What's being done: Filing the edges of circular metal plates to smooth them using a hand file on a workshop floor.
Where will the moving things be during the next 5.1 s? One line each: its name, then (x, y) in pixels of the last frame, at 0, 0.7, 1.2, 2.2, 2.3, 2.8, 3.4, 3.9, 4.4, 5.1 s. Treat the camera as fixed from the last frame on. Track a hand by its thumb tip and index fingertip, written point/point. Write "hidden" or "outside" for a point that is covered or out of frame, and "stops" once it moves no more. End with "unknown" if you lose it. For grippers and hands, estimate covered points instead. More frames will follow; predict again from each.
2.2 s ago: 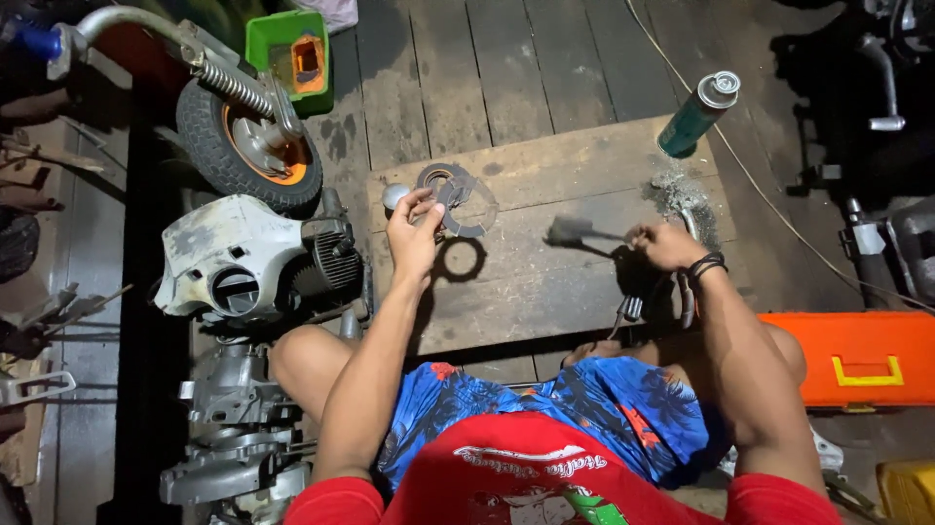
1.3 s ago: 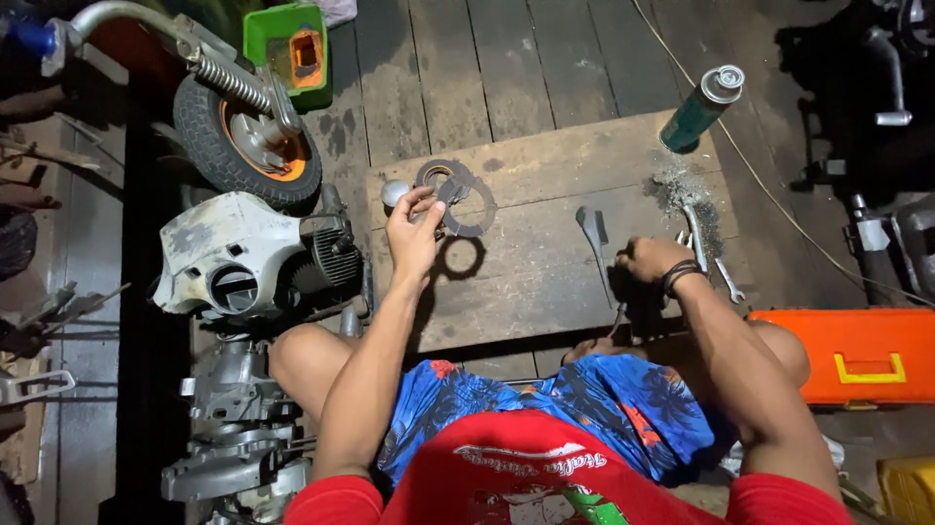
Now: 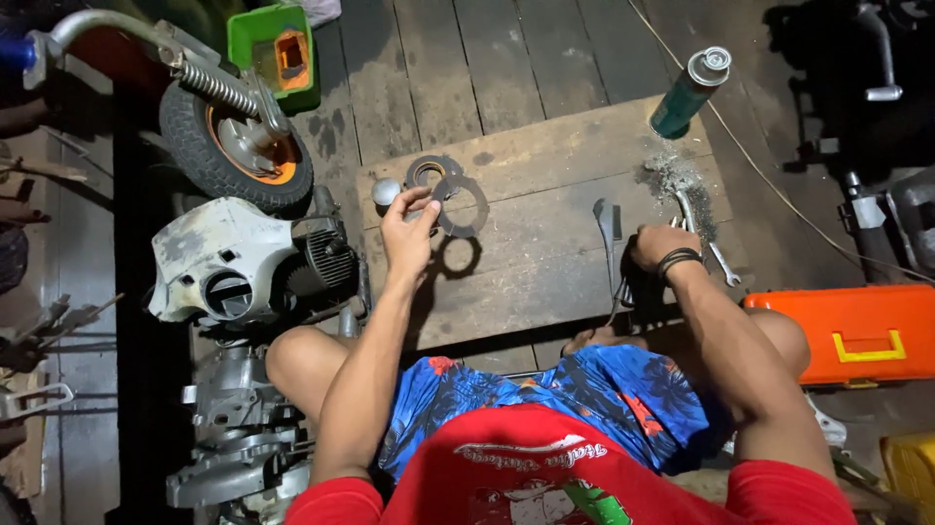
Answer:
circular metal clutch plate: (460, 207) (460, 209) (463, 208) (471, 214) (470, 216) (472, 216) (465, 214) (497, 256) (502, 213) (511, 227)
flat dark hand file: (619, 296) (618, 294) (623, 295) (623, 297) (622, 293) (625, 233) (584, 192) (547, 231) (563, 225) (557, 198)
left hand: (435, 204)/(424, 189) (436, 205)/(426, 190) (439, 204)/(429, 190) (448, 210)/(440, 193) (447, 210)/(439, 194) (449, 213)/(442, 197) (434, 212)/(428, 199) (475, 248)/(473, 229) (483, 240)/(477, 219) (492, 251)/(488, 231)
right hand: (642, 248)/(649, 246) (626, 247)/(644, 248) (628, 247)/(648, 248) (627, 254)/(644, 254) (627, 253)/(645, 253) (633, 207)/(638, 215) (587, 160)/(589, 170) (528, 241)/(538, 251) (538, 202)/(537, 210) (525, 212)/(546, 208)

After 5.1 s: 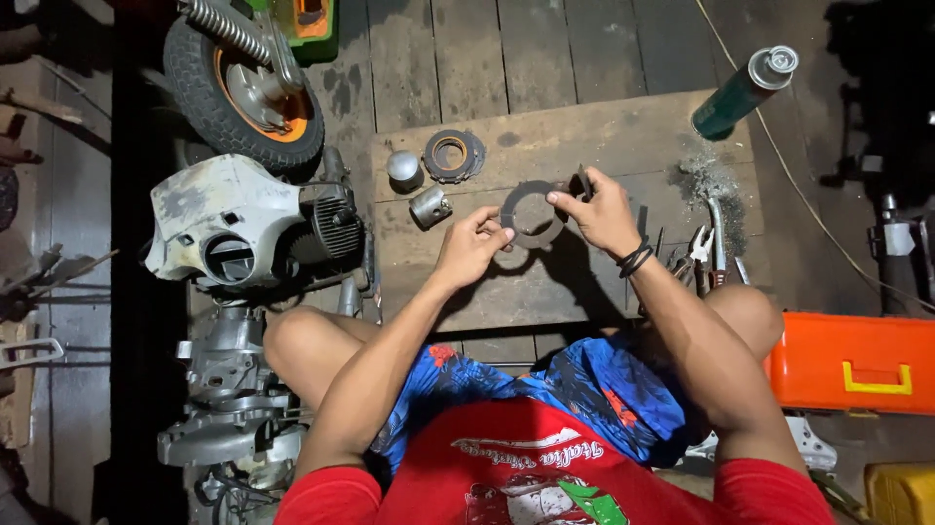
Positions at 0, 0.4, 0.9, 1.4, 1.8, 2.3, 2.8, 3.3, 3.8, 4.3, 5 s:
circular metal clutch plate: (533, 213) (533, 214) (531, 213) (531, 215) (525, 214) (518, 216) (519, 218) (521, 217) (523, 219) (529, 222) (510, 246)
flat dark hand file: (586, 187) (585, 186) (585, 187) (580, 189) (574, 197) (560, 208) (561, 207) (563, 206) (565, 205) (577, 199) (554, 210)
right hand: (551, 199)/(573, 196) (557, 194)/(573, 200) (558, 192)/(574, 204) (563, 198)/(575, 206) (557, 208)/(574, 214) (554, 224)/(560, 225) (553, 222)/(561, 222) (550, 225)/(561, 225) (554, 221)/(560, 220) (559, 211)/(569, 217) (537, 226)/(545, 232)

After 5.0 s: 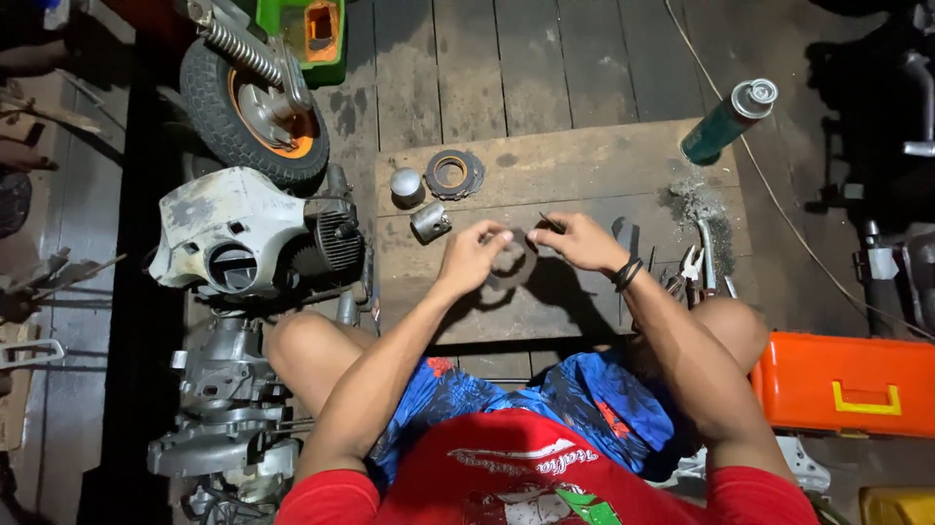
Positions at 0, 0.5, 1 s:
circular metal clutch plate: (510, 258) (493, 229) (498, 241)
flat dark hand file: (552, 225) (537, 206) (533, 222)
left hand: (510, 238)/(509, 234) (478, 206)/(484, 202) (501, 219)/(504, 216)
right hand: (536, 239)/(543, 245) (538, 215)/(534, 194) (532, 232)/(527, 215)

